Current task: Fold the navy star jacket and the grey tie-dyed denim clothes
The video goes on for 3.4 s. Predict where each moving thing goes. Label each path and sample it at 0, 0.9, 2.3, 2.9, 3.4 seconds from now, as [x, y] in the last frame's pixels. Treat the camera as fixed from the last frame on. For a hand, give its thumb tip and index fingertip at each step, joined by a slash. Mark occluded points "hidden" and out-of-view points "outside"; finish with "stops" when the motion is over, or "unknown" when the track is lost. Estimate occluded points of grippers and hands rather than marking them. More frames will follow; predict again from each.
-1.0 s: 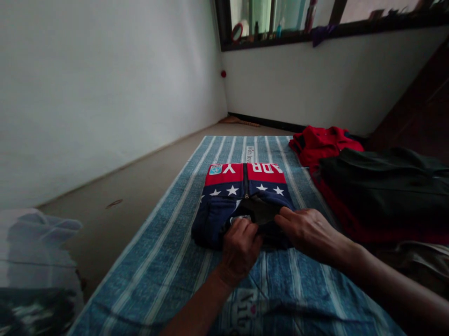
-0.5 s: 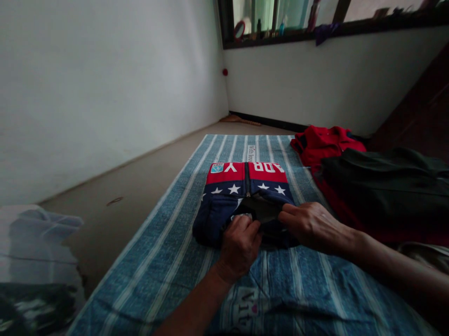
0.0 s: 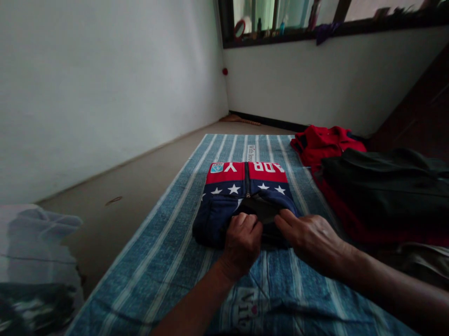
left hand: [261, 227]/[261, 233] [236, 238]/[240, 241] [227, 257]/[225, 249] [238, 238]/[230, 226] [233, 236]/[229, 228]
right hand: [290, 230]/[281, 231] [279, 240]/[278, 251] [256, 237]/[255, 248] [255, 232]/[252, 238] [254, 238]/[251, 245]

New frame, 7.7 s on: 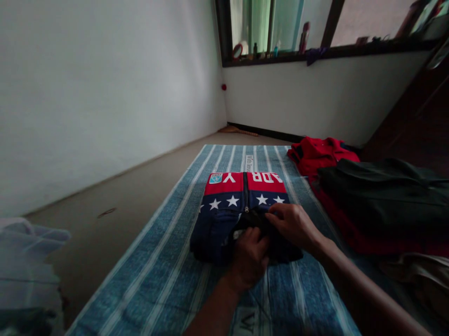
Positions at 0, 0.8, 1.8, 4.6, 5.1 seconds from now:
navy and red star jacket: [246, 208] [245, 208] [248, 211] [250, 244] [253, 251]
left hand: [261, 253]/[272, 243] [266, 254]/[273, 248] [224, 279]/[227, 274] unknown
right hand: [267, 214]/[267, 218] [257, 212]/[258, 213] [234, 176]/[239, 172] [311, 252]/[306, 260] [278, 216]/[283, 212]

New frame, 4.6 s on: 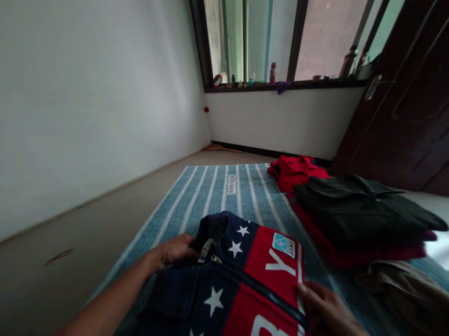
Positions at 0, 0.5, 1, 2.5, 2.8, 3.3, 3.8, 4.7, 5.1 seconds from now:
navy and red star jacket: [235, 278] [237, 289] [243, 298] [243, 292] [230, 266] [227, 260] [229, 263] [232, 266] [233, 265]
right hand: [296, 278]/[294, 287] [261, 242]/[267, 236] [258, 242]/[268, 252] [253, 237]/[255, 240] [257, 223]/[255, 225] [256, 231]/[257, 231] [258, 239]/[259, 233] [260, 241]/[263, 242] [266, 242]/[267, 237]

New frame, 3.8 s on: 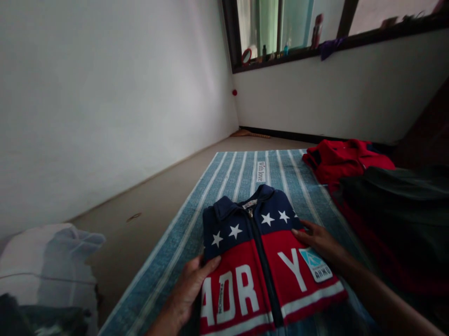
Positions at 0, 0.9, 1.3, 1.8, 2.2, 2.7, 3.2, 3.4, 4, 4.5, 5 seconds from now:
navy and red star jacket: [260, 250] [263, 252] [264, 252] [266, 256] stops
left hand: [224, 257]/[223, 253] [230, 277]/[226, 261] [227, 273]/[225, 264] [237, 317]/[222, 268] [235, 309]/[216, 274] [300, 280]/[290, 241] [305, 293]/[293, 245] [305, 298]/[294, 247] [296, 263]/[277, 226] [294, 264]/[279, 227] [299, 248]/[282, 221]
right hand: [291, 230]/[291, 223] [292, 232]/[295, 233] [299, 235]/[299, 229] [303, 252]/[305, 232] [304, 253]/[305, 232] [304, 253]/[305, 232] [304, 252]/[304, 232] [303, 252]/[304, 232] [305, 253]/[304, 236] [305, 253]/[305, 237] [303, 250]/[303, 233]

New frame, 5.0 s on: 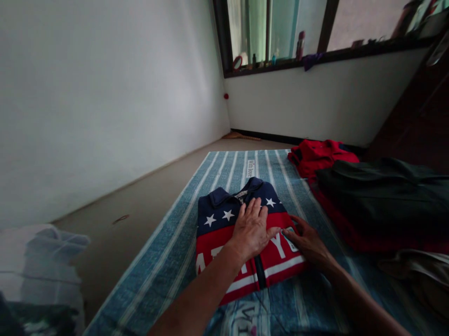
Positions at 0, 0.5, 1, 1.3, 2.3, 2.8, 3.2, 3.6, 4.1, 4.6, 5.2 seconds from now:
navy and red star jacket: [249, 231] [249, 231] [247, 225] [246, 225] [251, 218] [252, 221] [252, 222] [252, 221] [249, 224] stops
left hand: [279, 226]/[266, 207] [280, 221]/[270, 204] [275, 221]/[271, 204] [254, 200]/[260, 203] [262, 186]/[256, 179] [262, 190]/[259, 179] [265, 184]/[260, 179] [266, 176]/[257, 177] [261, 177]/[256, 176] [257, 180]/[251, 169] [257, 184]/[251, 165]
right hand: [282, 227]/[284, 217] [282, 221]/[284, 211] [262, 189]/[256, 189] [262, 193]/[258, 190] [256, 193]/[258, 192] [260, 192]/[258, 190] [261, 192]/[260, 185] [260, 193]/[261, 180] [259, 196]/[259, 176] [257, 198]/[258, 174] [256, 200]/[256, 175]

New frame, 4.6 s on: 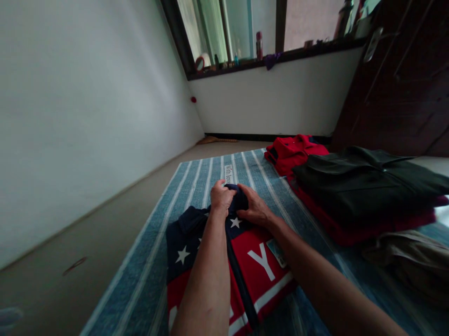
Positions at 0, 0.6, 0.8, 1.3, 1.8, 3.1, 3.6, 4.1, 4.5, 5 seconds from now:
left hand: [236, 191]/[228, 180] [236, 196]/[227, 176] [236, 195]/[226, 179] [207, 206]/[201, 204] [205, 210]/[203, 208] [197, 218]/[198, 217] [197, 213]/[199, 214] [202, 213]/[208, 213] [203, 210]/[205, 211] [204, 207]/[208, 208]
right hand: [239, 212]/[236, 185] [238, 215]/[234, 187] [237, 215]/[234, 189] [238, 215]/[237, 193] [238, 214]/[237, 195] [219, 202]/[218, 200] [222, 196]/[220, 198] [223, 196]/[221, 196] [216, 201]/[213, 201] [216, 199]/[213, 203]

